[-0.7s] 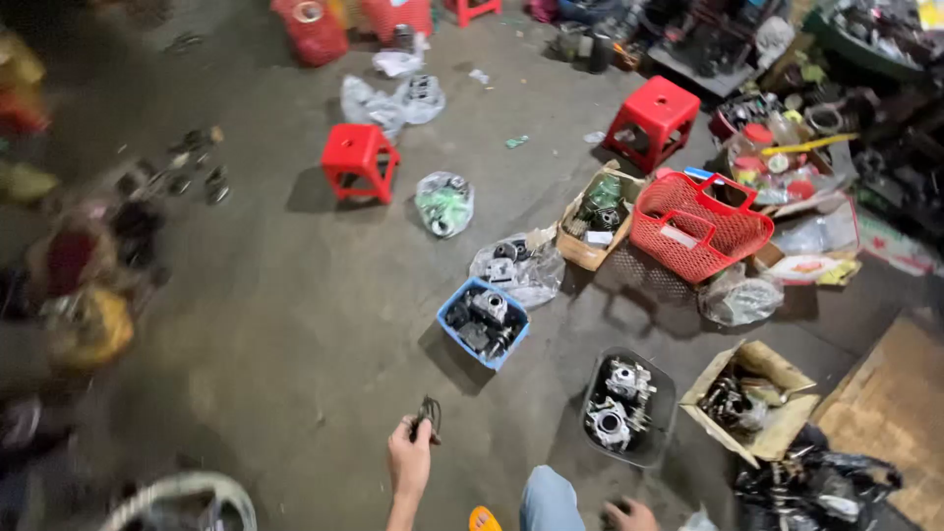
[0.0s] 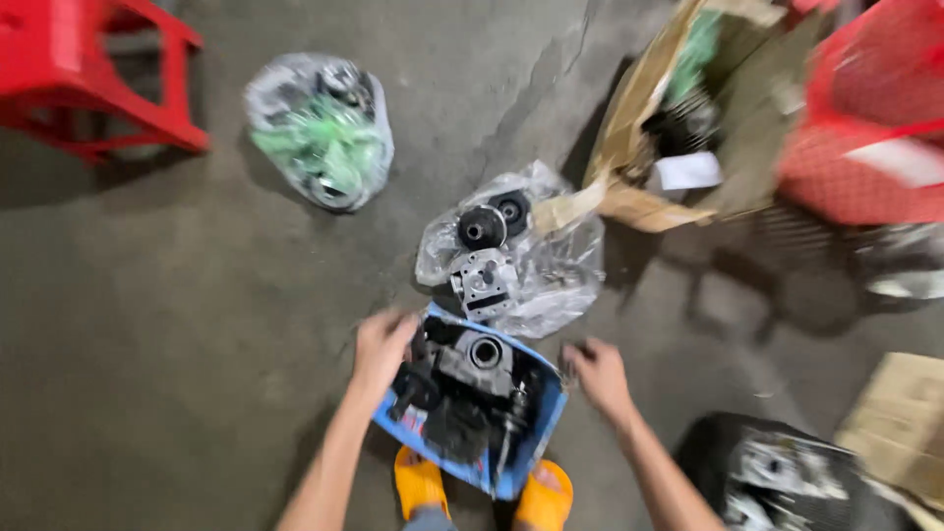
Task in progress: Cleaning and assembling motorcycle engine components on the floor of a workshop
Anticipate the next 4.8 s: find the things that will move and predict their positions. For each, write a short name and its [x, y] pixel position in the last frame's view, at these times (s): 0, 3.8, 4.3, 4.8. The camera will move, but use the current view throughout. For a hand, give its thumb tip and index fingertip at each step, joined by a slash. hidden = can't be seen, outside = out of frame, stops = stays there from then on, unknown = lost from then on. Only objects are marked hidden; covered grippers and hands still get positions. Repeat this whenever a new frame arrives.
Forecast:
steel clutch drum with shaft: [481, 227] hidden hidden outside
black round clutch part: [510, 211] hidden hidden outside

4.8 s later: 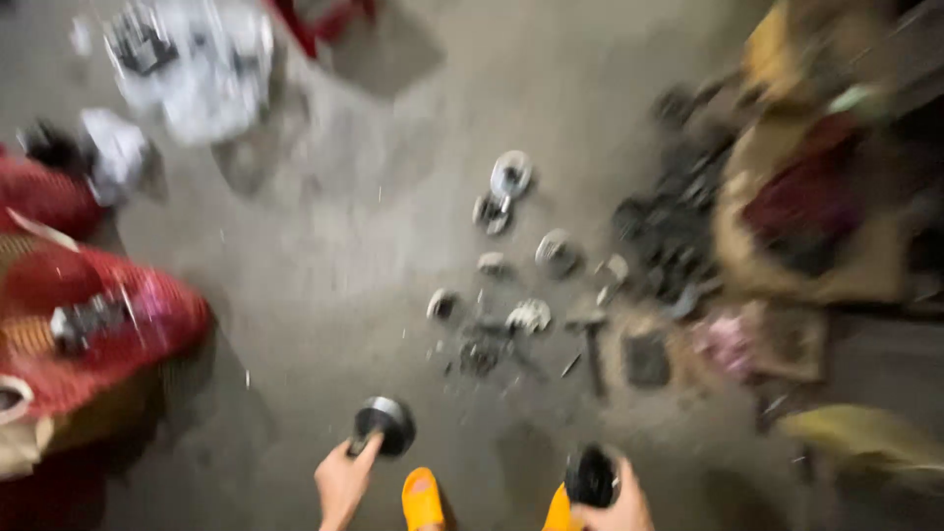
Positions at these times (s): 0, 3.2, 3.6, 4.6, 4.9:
dark green rag: hidden hidden [425, 323] [329, 374] [335, 397]
three-eared metal ring plate: hidden [367, 371] [378, 379] [402, 393] [409, 397]
steel clutch drum with shaft: [383, 426] [386, 299] stops
black round clutch part: [592, 475] [400, 290] stops
left hand: [375, 439]/[368, 462] [359, 382]/[357, 383] [369, 394]/[368, 389] [399, 375]/[395, 366] [399, 390]/[401, 385]
right hand: [571, 505]/[594, 443] [637, 141]/[630, 135] [425, 309]/[425, 296] [257, 364]/[267, 358] [334, 372]/[333, 359]

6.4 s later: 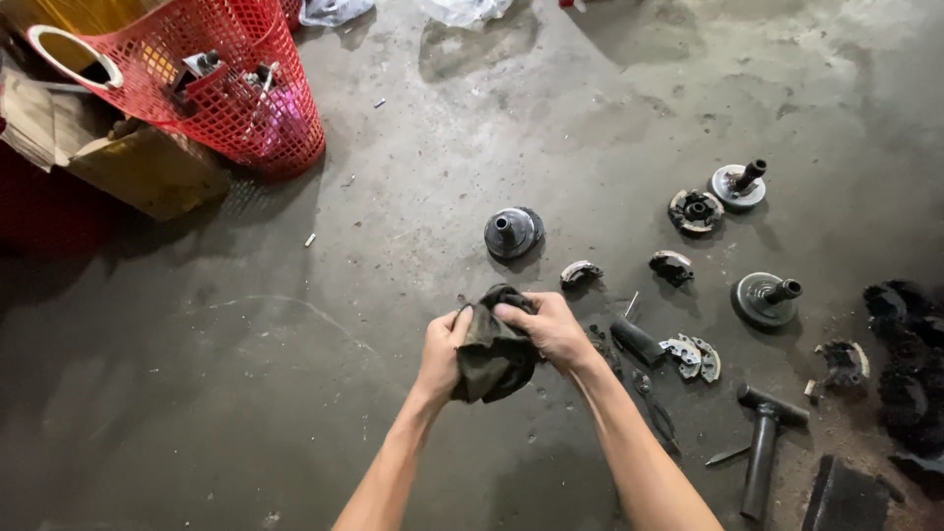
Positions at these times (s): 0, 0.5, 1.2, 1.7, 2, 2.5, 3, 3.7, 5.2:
dark green rag: [494, 348] [493, 336] [507, 351] [524, 339] [554, 340] [537, 356] [539, 361] [549, 343] [529, 352]
three-eared metal ring plate: [464, 294] [473, 303] [495, 310] [509, 314] hidden hidden hidden hidden [514, 347]
left hand: [470, 307]/[481, 329] [445, 306]/[462, 324] [469, 315]/[494, 328] [474, 328]/[499, 324] [505, 340]/[515, 349] [511, 318]/[523, 345] [502, 323]/[518, 351] [530, 330]/[534, 342] [479, 329]/[496, 358]
right hand: [487, 311]/[500, 321] [506, 312]/[503, 317] [524, 313]/[523, 322] [523, 316]/[533, 307] [550, 309]/[559, 311] [535, 313]/[545, 322] [543, 318]/[545, 332] [545, 310]/[554, 317] [525, 326]/[536, 330]

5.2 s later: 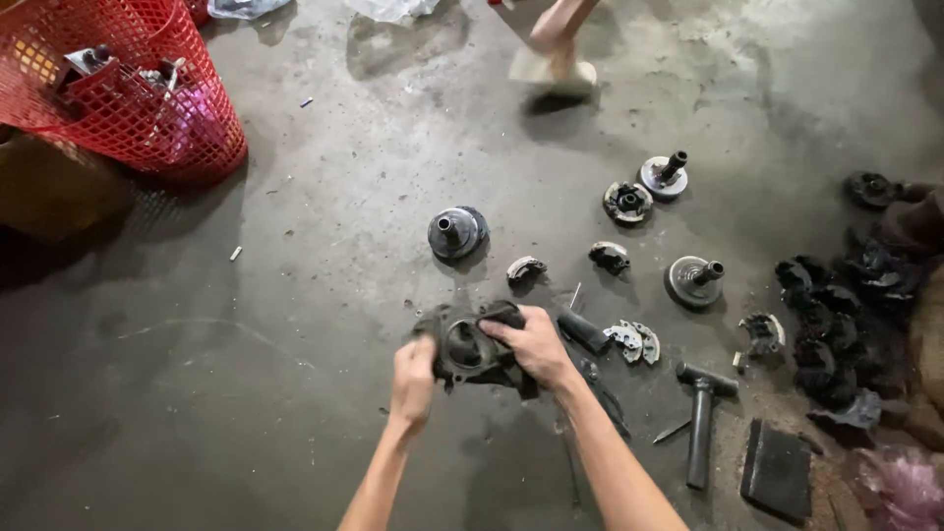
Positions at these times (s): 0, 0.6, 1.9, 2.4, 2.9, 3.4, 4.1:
dark green rag: [479, 351] [470, 355] hidden [356, 393] [407, 321] [456, 334] [480, 325]
three-eared metal ring plate: [465, 347] [460, 346] [352, 319] stops
darker three-eared metal ring plate: [434, 323] [434, 323] [434, 323] [443, 330] [413, 280] hidden hidden
left hand: [427, 332]/[447, 360] [436, 351]/[458, 358] unknown
right hand: [474, 325]/[485, 328] [488, 323]/[487, 331] [395, 331]/[403, 338] [453, 325]/[469, 321] [456, 357]/[460, 307] [484, 320]/[470, 310] [529, 321]/[521, 331]

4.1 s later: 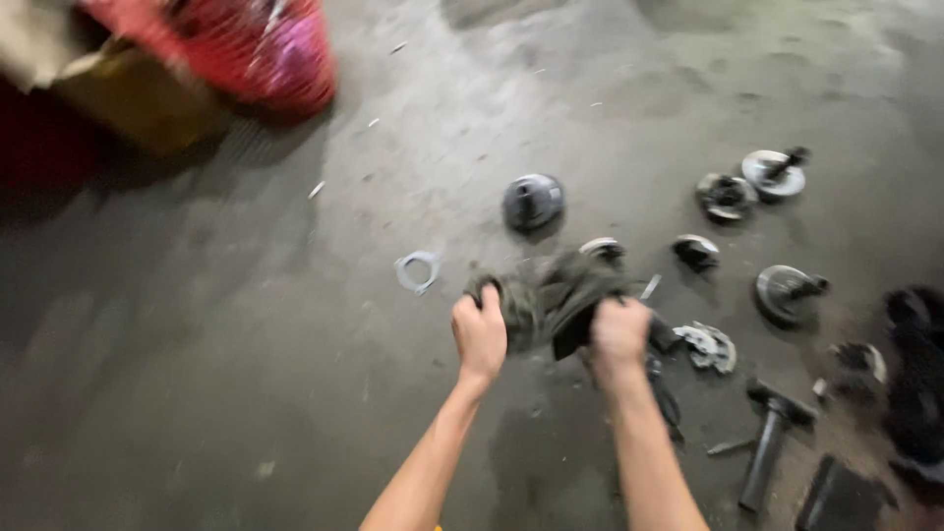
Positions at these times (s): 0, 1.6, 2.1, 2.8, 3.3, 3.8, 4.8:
dark green rag: [549, 302] [578, 323] [531, 340] [514, 328] [481, 328] [516, 328] [434, 372]
darker three-eared metal ring plate: hidden hidden hidden hidden [473, 289] [446, 300] [394, 321]
left hand: [488, 292]/[491, 319] [495, 317]/[504, 346] [482, 309]/[494, 334] [465, 331]/[472, 345] [451, 297]/[457, 312] [465, 318]/[468, 323] [374, 337]/[382, 352]
right hand: [599, 308]/[589, 316] [666, 327]/[659, 330] [558, 324]/[560, 311] [569, 316]/[557, 306] [507, 349]/[502, 333] [568, 320]/[558, 309] [481, 394]/[491, 402]

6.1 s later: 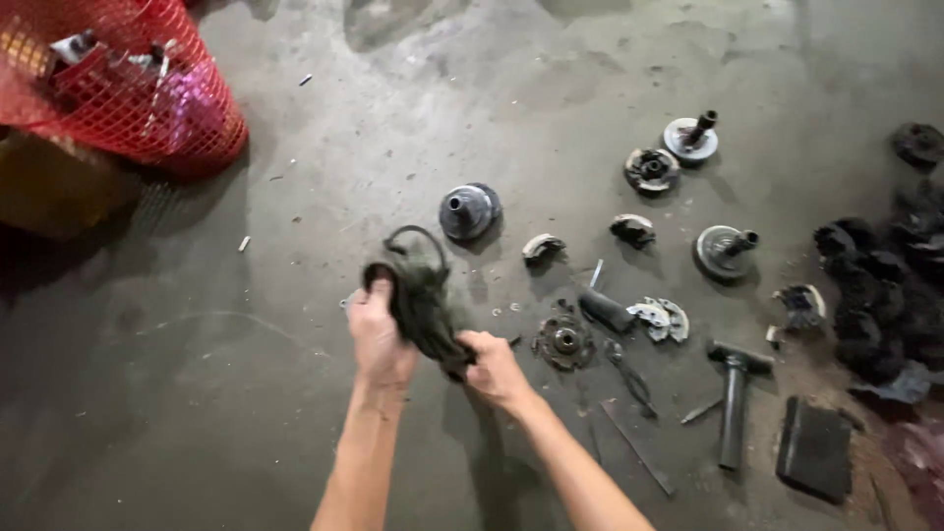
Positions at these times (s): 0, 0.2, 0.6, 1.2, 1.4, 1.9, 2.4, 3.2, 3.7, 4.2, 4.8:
dark green rag: [425, 313] [458, 307] [455, 322] [458, 336] [458, 350] [475, 338] [429, 383] [444, 282] outside hidden hidden
thin metal snap ring: [415, 252] [421, 285] hidden hidden hidden hidden [420, 341] [478, 329] [516, 321] [476, 324] [476, 324]
left hand: [378, 270]/[391, 279] [387, 288]/[402, 293] [415, 284]/[427, 302] [410, 308]/[435, 324] [423, 326]/[444, 343] [437, 315]/[449, 331] [388, 337]/[404, 342] [422, 270]/[422, 281] [551, 328]/[551, 279] [494, 389]/[496, 361] [546, 386]/[547, 382]
right hand: [463, 365]/[453, 336] [521, 315]/[506, 296] [489, 329]/[463, 319] [481, 349]/[461, 327] [504, 343]/[472, 321] [508, 325]/[485, 309] [451, 365]/[445, 339] [541, 304]/[506, 306] outside unknown

